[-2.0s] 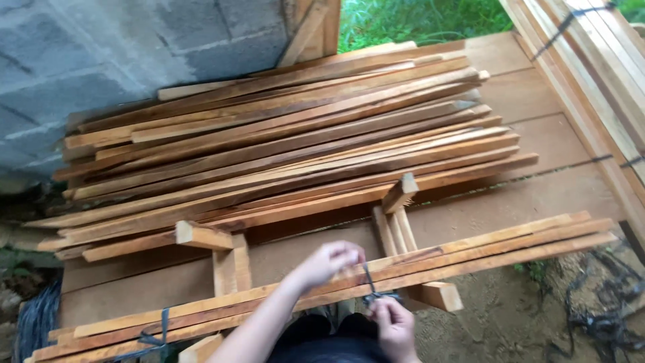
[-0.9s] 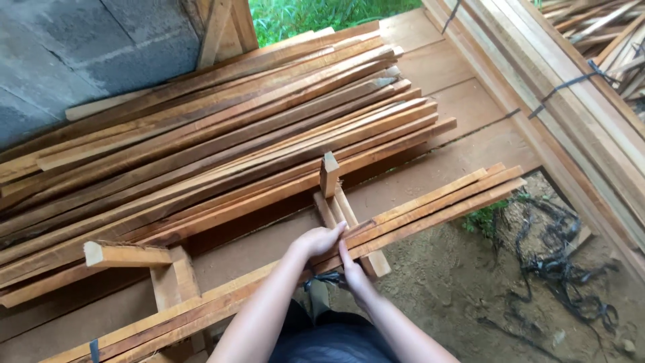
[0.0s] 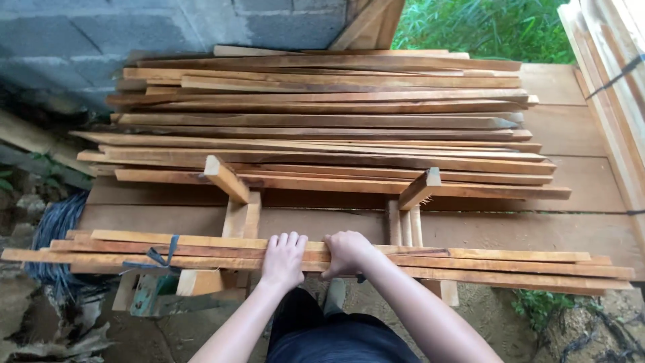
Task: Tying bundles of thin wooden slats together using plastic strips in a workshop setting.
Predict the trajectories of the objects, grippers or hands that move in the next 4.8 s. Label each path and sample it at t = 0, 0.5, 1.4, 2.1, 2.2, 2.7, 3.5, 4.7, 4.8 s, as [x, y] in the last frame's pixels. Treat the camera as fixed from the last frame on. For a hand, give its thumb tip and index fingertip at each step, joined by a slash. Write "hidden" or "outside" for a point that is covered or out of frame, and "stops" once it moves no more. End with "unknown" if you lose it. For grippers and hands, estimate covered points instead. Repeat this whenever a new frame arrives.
bundle of wooden slats tied with black strips: [314, 258] [295, 259] [286, 267] [298, 269] [292, 273] [292, 273] [286, 255] [287, 234] [287, 234]
left hand: [289, 268]/[302, 242] [310, 267]/[294, 235] [156, 259]/[183, 253] [161, 272]/[185, 265] [148, 286]/[180, 274] [284, 279]/[293, 286] [264, 244]/[280, 259] [319, 258]/[318, 266] [340, 247]/[342, 244]
right hand: [325, 281]/[330, 247] [296, 255]/[307, 245] [166, 250]/[179, 259] [174, 238]/[188, 247] [193, 232]/[207, 236] [319, 243]/[337, 259] [304, 224]/[326, 237] [365, 258]/[356, 261] [373, 269]/[366, 275]

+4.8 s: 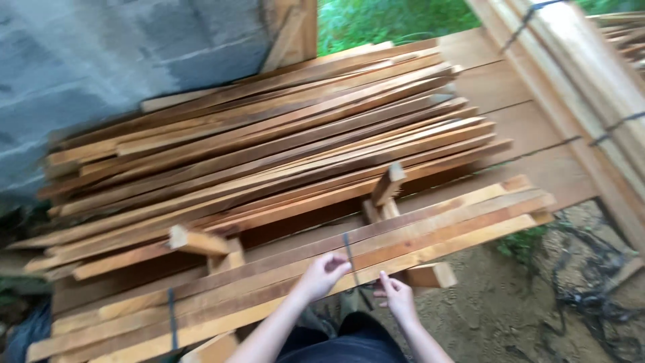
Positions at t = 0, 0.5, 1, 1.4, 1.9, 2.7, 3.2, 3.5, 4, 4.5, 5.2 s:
bundle of wooden slats tied with black strips: [290, 276] [307, 274] [309, 272] [308, 270] [309, 267] [311, 269] [317, 267] [314, 269] [292, 285] [263, 297] [252, 309]
left hand: [347, 268]/[347, 264] [383, 252]/[357, 231] [379, 249]/[357, 229] [378, 252]/[355, 227] [377, 251]/[355, 223] [375, 277]/[365, 255] [387, 269]/[378, 236] [386, 269]/[374, 235] outside [142, 353]/[158, 356] [143, 357]/[158, 361]
right hand: [383, 275]/[377, 283] [394, 264]/[377, 277] [396, 248]/[382, 261] [389, 253]/[382, 264] [393, 249]/[379, 264] [329, 238]/[349, 237] [297, 271]/[325, 256] [298, 273]/[327, 257] [217, 304]/[217, 280] [151, 327]/[181, 303] [151, 338]/[182, 308]

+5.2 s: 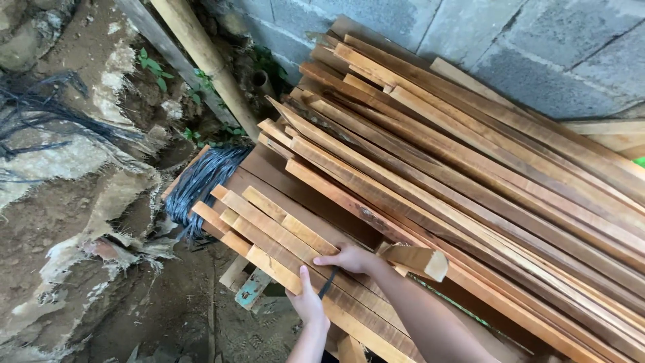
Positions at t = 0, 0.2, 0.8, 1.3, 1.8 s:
bundle of wooden slats tied with black strips: [423, 343] [428, 344] [437, 348] [464, 358] outside
left hand: [302, 270]/[296, 274] [301, 270]/[296, 275] outside [488, 320]/[463, 317] [488, 326]/[457, 318]
right hand: [317, 263]/[335, 250] [320, 256]/[334, 237] [513, 342]/[513, 339] [529, 349]/outside [511, 345]/[506, 352]

